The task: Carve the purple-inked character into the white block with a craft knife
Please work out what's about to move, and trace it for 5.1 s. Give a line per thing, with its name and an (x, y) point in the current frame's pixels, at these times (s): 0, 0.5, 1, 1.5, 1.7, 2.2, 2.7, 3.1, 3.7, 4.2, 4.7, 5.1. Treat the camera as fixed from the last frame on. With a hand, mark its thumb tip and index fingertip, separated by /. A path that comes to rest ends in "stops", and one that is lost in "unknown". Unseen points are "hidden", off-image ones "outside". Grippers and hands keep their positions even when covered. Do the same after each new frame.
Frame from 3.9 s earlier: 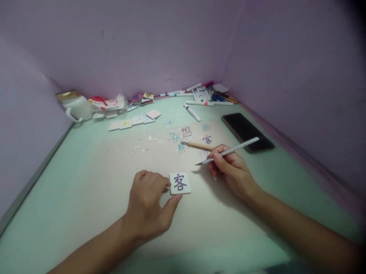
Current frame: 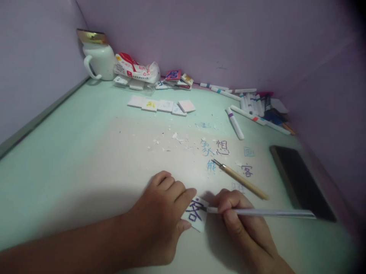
silver craft knife: (256, 212) (257, 215) (258, 214) (273, 218) (279, 212) (274, 218) (269, 221) (270, 228) (271, 231) (268, 224) (269, 226) (271, 232)
left hand: (184, 221)/(198, 199) (186, 222)/(196, 202) (186, 222)/(193, 205) (188, 222)/(194, 201) (180, 217)/(201, 193) (194, 227)/(197, 203) (189, 222)/(199, 203) (189, 222)/(198, 204) (189, 222)/(197, 204) (189, 220)/(197, 203) (190, 220)/(195, 203) (194, 220)/(196, 201)
right hand: (228, 211)/(221, 218) (225, 211)/(219, 218) (228, 212)/(220, 220) (232, 198)/(224, 193) (248, 204)/(234, 207) (245, 213)/(231, 213) (236, 215)/(225, 216) (228, 215)/(221, 218) (225, 218)/(219, 218) (229, 211)/(221, 217) (227, 209)/(221, 218) (226, 211)/(221, 222)

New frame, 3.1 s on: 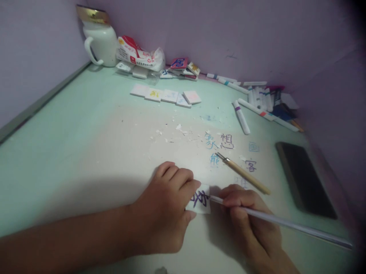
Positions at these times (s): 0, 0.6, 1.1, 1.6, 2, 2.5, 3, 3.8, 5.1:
silver craft knife: (274, 220) (275, 224) (273, 216) (274, 219) (275, 225) (275, 230) (271, 224) (274, 234) (285, 221)
left hand: (190, 211)/(200, 195) (190, 212)/(199, 195) (190, 210)/(198, 194) (192, 210)/(197, 194) (195, 210)/(198, 192) (202, 216)/(199, 189) (190, 209)/(199, 191) (197, 209)/(192, 191) (212, 225)/(180, 202)
right hand: (231, 207)/(224, 209) (227, 210)/(221, 209) (232, 203)/(223, 208) (230, 201)/(224, 209) (229, 202)/(223, 213) (228, 208)/(221, 215) (229, 205)/(224, 217) (229, 210)/(225, 222) (252, 202)/(241, 210)

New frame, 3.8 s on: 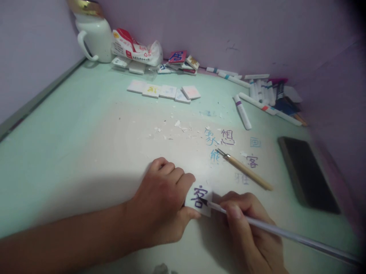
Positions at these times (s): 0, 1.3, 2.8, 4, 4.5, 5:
silver craft knife: (276, 231) (287, 218) (300, 252) hidden hidden (290, 241)
left hand: (197, 207)/(191, 188) (212, 222)/(179, 199) (198, 206)/(190, 190) (199, 207)/(190, 190) (199, 207)/(190, 190) (196, 207)/(195, 189)
right hand: (230, 207)/(225, 219) (253, 199)/(242, 206) (251, 228)/(239, 228) unknown

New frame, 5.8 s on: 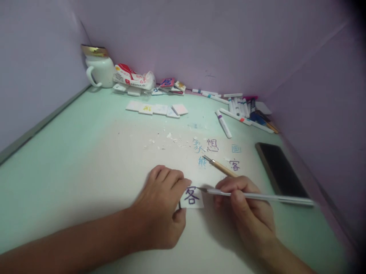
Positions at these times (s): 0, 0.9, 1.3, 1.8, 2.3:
silver craft knife: (256, 196) (249, 198) stops
right hand: (235, 192)/(223, 195) (224, 196)/(216, 202) (220, 194)/(213, 201) (222, 192)/(215, 200) (218, 193)/(214, 202)

